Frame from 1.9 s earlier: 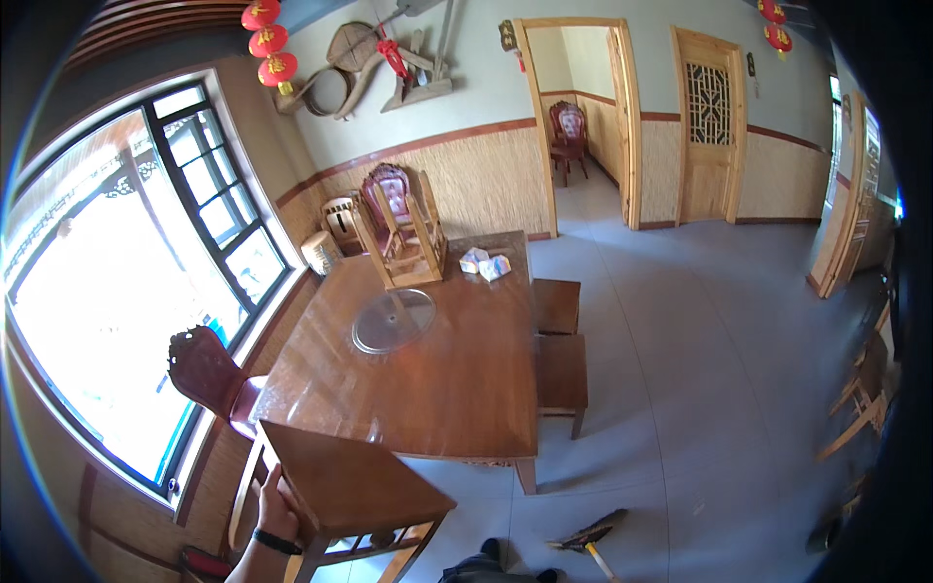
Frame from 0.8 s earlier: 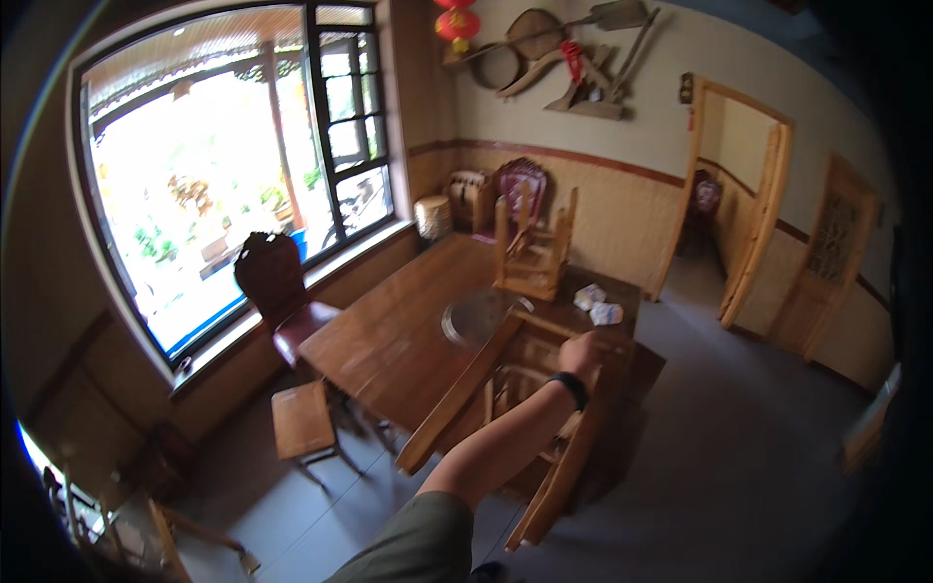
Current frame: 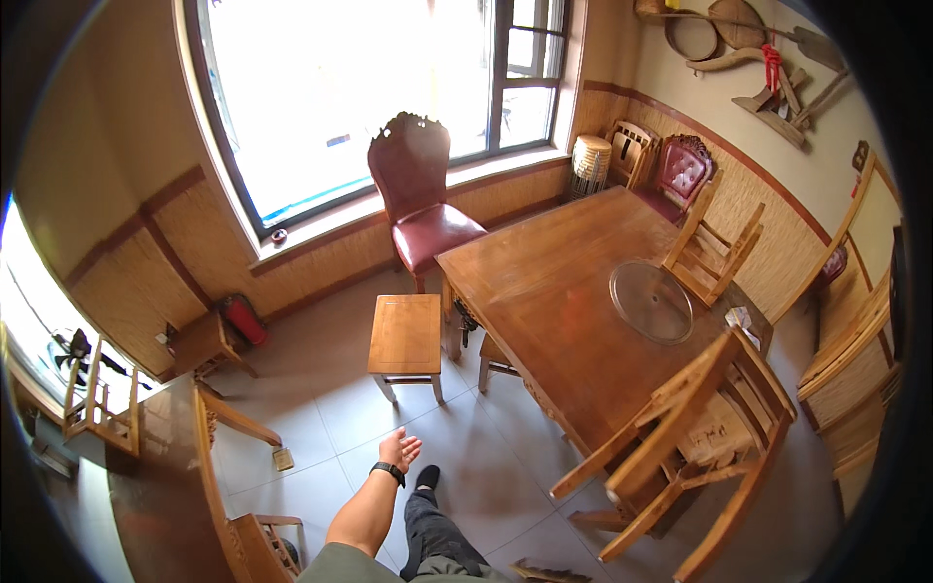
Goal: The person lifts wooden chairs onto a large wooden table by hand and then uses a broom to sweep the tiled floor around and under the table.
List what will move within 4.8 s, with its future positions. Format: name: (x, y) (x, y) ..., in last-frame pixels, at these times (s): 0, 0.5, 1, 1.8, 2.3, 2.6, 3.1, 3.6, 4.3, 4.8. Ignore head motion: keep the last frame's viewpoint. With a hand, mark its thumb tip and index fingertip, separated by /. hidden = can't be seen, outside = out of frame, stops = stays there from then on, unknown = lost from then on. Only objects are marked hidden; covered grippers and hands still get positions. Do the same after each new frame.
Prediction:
wooden stool: (405, 338) (405, 338) (406, 344) (358, 368) (448, 296) (509, 312) (573, 329) (636, 352) stops
broom with pale handle: (551, 573) (517, 525) (510, 493) (475, 443) (490, 499) (504, 504) (508, 501) (495, 492) (442, 425) (457, 338)
left hand: (402, 428)/(406, 432) (404, 380)/(407, 397) (388, 371)/(395, 374) (348, 312)/(360, 312) (470, 229)/(481, 234) (567, 243)/(567, 248) (649, 267)/(648, 271) (514, 266)/(522, 231) (490, 333)/(501, 329) (487, 364)/(486, 361)
right hand: (569, 569)/(571, 565) outside outside (503, 544)/(506, 535) (501, 555)/(508, 548) (504, 563)/(511, 559) (500, 560)/(508, 555) (497, 544)/(501, 538) (459, 466)/(461, 464) (450, 379)/(452, 373)

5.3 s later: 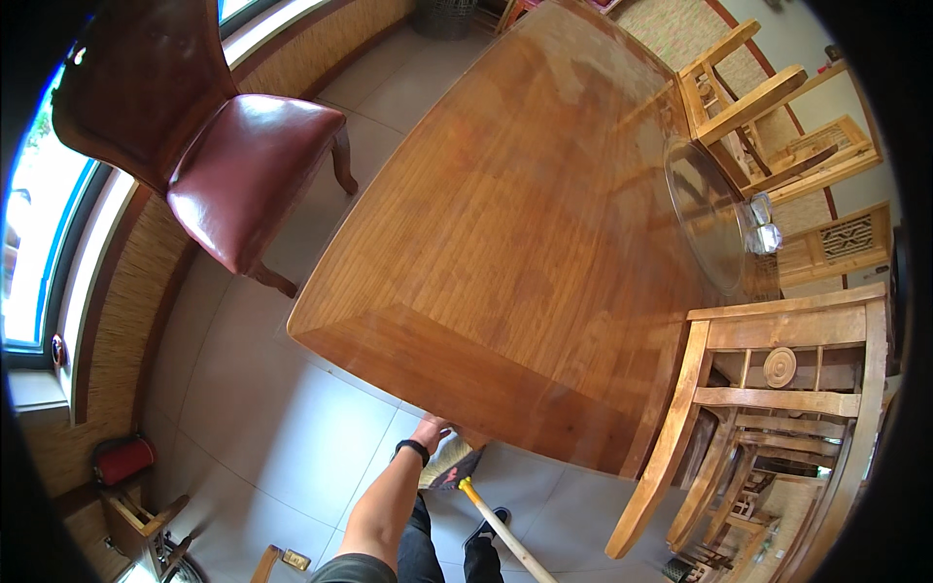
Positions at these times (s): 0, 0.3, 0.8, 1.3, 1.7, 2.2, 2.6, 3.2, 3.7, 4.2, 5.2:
wooden stool: (466, 434) (459, 428) (409, 441) (265, 500) hidden hidden (671, 369) (550, 150) (833, 445) stops
broom with pale handle: (456, 469) (476, 491) (511, 530) hidden hidden hidden (624, 580) outside outside (761, 522) (793, 417)
left hand: (451, 408)/(449, 398) (436, 419)/(432, 407) (382, 465)/(380, 463) (297, 556)/(299, 554) unknown
right hand: outside outside outside outside outside outside outside outside outside (745, 562)/(747, 563) (804, 444)/(805, 441)

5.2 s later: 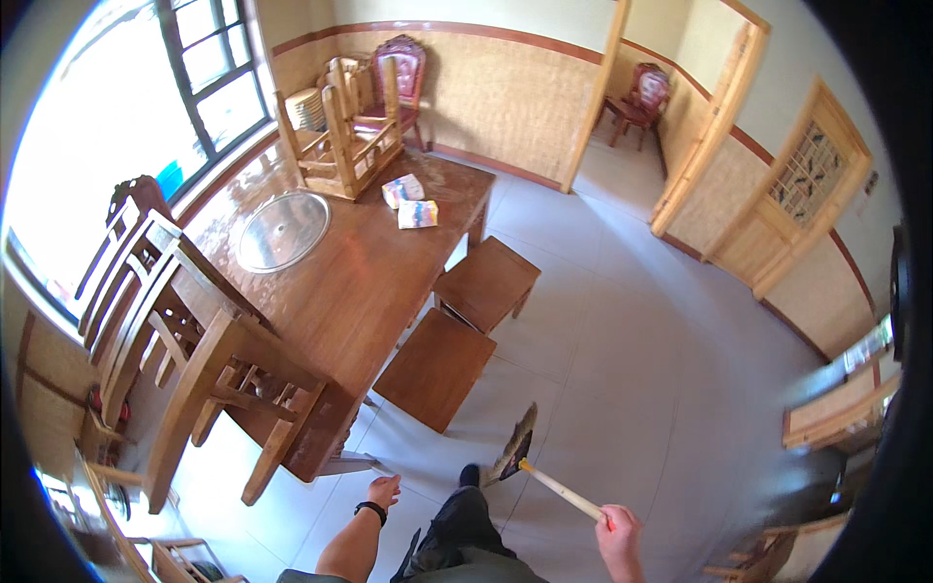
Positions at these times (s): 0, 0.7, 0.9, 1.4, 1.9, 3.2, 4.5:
wooden stool: (434, 369) (450, 379) (454, 386) (446, 442) (484, 491) (318, 313) (286, 337)
broom with pale handle: (513, 449) (538, 357) (535, 358) (560, 340) hidden (560, 248) (536, 260)
colorful tissue pack: (402, 191) (402, 191) (402, 191) (402, 191) (402, 191) (402, 191) (344, 220)
left hand: (399, 476)/(397, 481) (408, 411)/(411, 413) (421, 425)/(422, 427) (451, 453)/(445, 460) (455, 472)/(450, 463) (270, 199)/(266, 203) (354, 240)/(344, 243)
right hand: (603, 517)/(604, 511) (658, 366)/(654, 359) (651, 340)/(646, 337) (651, 315)/(646, 313) (650, 281)/(646, 280) (621, 223)/(619, 223) (617, 232)/(612, 231)

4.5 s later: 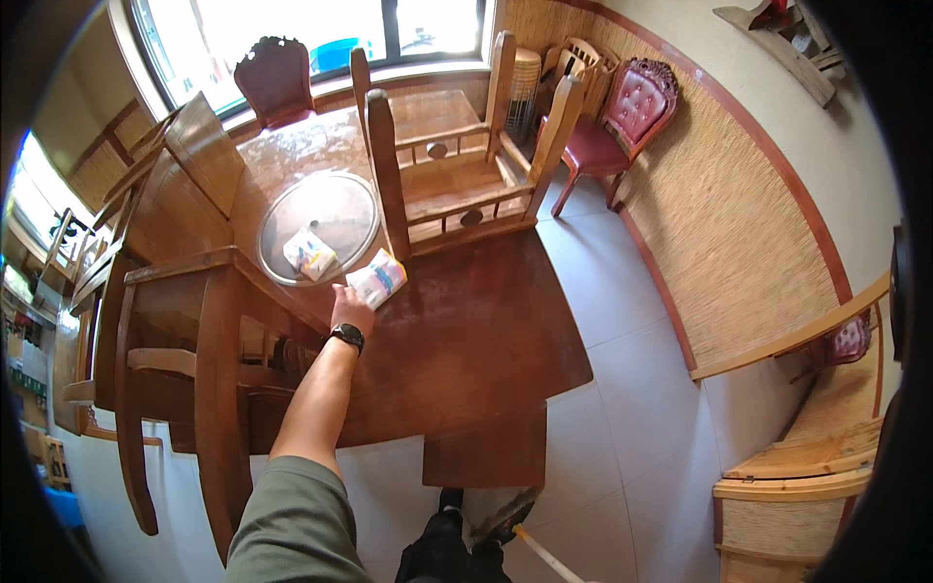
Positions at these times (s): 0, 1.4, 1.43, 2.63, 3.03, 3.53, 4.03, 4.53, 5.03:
wooden stool: (485, 445) (519, 454) (520, 454) outside (773, 500) (643, 347) (535, 290) (661, 73) (661, 73)
broom with pale handle: (506, 519) (553, 505) (554, 507) (659, 519) (679, 431) (702, 345) (671, 324) (633, 260) (626, 225)
colorful tissue pack: (376, 278) (357, 261) stops
left hand: (369, 311)/(361, 302) (475, 463)/(472, 461) (479, 466)/(475, 463) outside (534, 575)/(538, 524) (389, 294)/(403, 283) (317, 261)/(326, 252) (454, 142)/(417, 125) (553, 154)/(531, 149)
right hand: outside outside outside (714, 506)/(713, 502) (724, 441)/(723, 438) (730, 365)/(729, 362) (712, 305)/(710, 303) (694, 254)/(691, 252) (677, 218)/(674, 217)

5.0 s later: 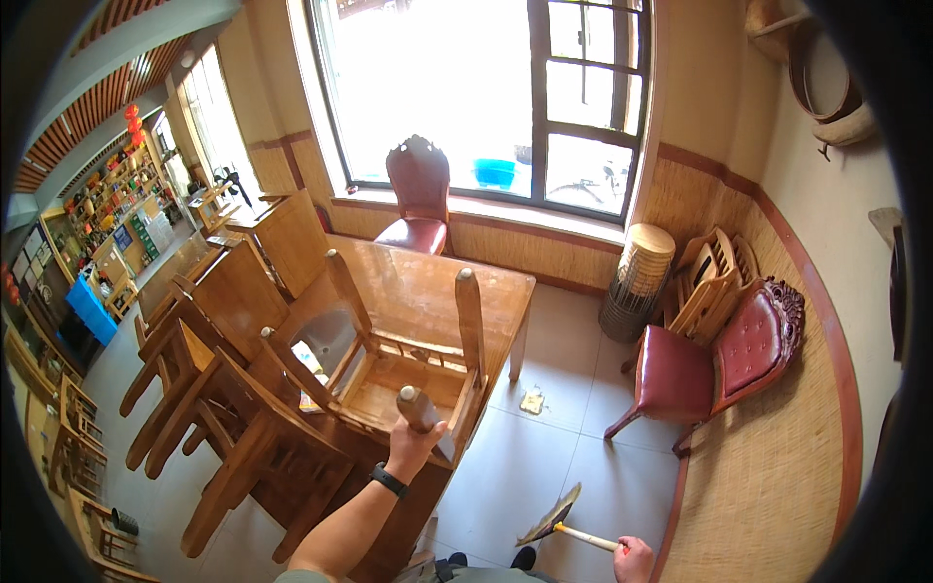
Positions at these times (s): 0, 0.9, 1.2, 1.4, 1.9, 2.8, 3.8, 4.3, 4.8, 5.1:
wooden stool: (394, 372) (430, 377) (436, 373) (443, 369) (431, 365) (427, 311) (409, 253) (354, 240) (342, 261) (352, 256)
broom with pale handle: (551, 519) (600, 516) (606, 515) hidden hidden (569, 433) (589, 319) (574, 258) (555, 225) (535, 222)
left hand: (446, 428)/(432, 411) (449, 344)/(435, 332) (403, 296)/(395, 296) (438, 277)/(429, 272) (480, 288)/(494, 283) (491, 238)/(491, 224) (448, 231)/(426, 227) (377, 207)/(361, 205) (344, 229)/(330, 222) (357, 229)/(345, 213)
right hand: (622, 545)/(622, 540) (646, 535)/(646, 528) (648, 528)/(647, 521) (647, 519)/(645, 514) (634, 489)/(633, 483) (635, 446)/(636, 442) (639, 311)/(637, 309) (626, 257)/(624, 255) (600, 225)/(597, 223) (581, 214)/(578, 212)

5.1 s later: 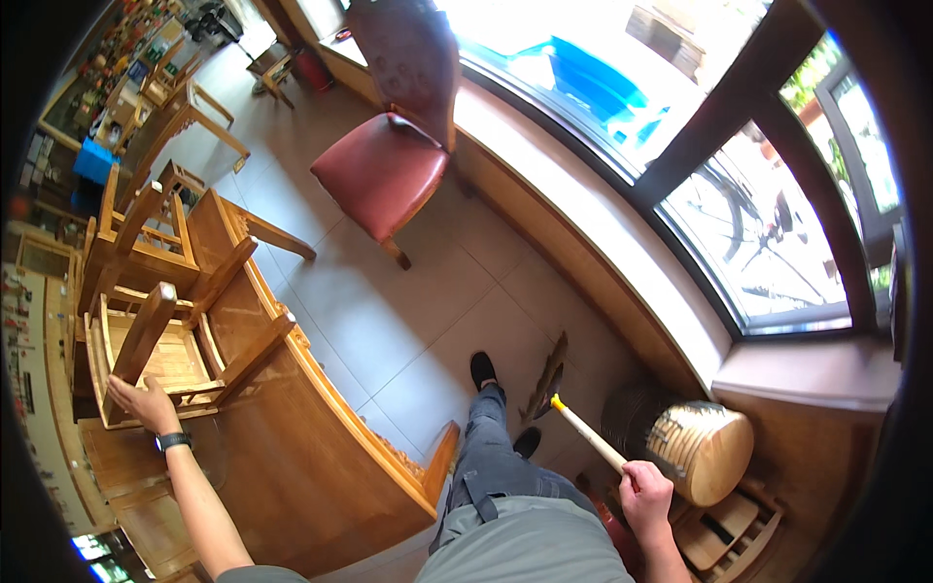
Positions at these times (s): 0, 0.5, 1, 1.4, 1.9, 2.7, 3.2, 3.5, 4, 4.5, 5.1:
broom with pale handle: (547, 383) (496, 315) (473, 378) (485, 485) (456, 540) hidden hidden hidden hidden hidden hidden
left hand: (137, 376)/(108, 375) (142, 386)/(110, 380) (331, 523)/(311, 517) outside (384, 579)/(392, 578) (325, 554)/(330, 553) (333, 532)/(338, 529) (345, 535)/(350, 533) (356, 550)/(362, 547) (340, 562)/(345, 557) outside
right hand: (631, 473)/(629, 469) (603, 392)/(602, 388) (586, 391)/(584, 389) (550, 445)/(553, 437) (484, 533)/(493, 527) outside outside outside outside outside outside

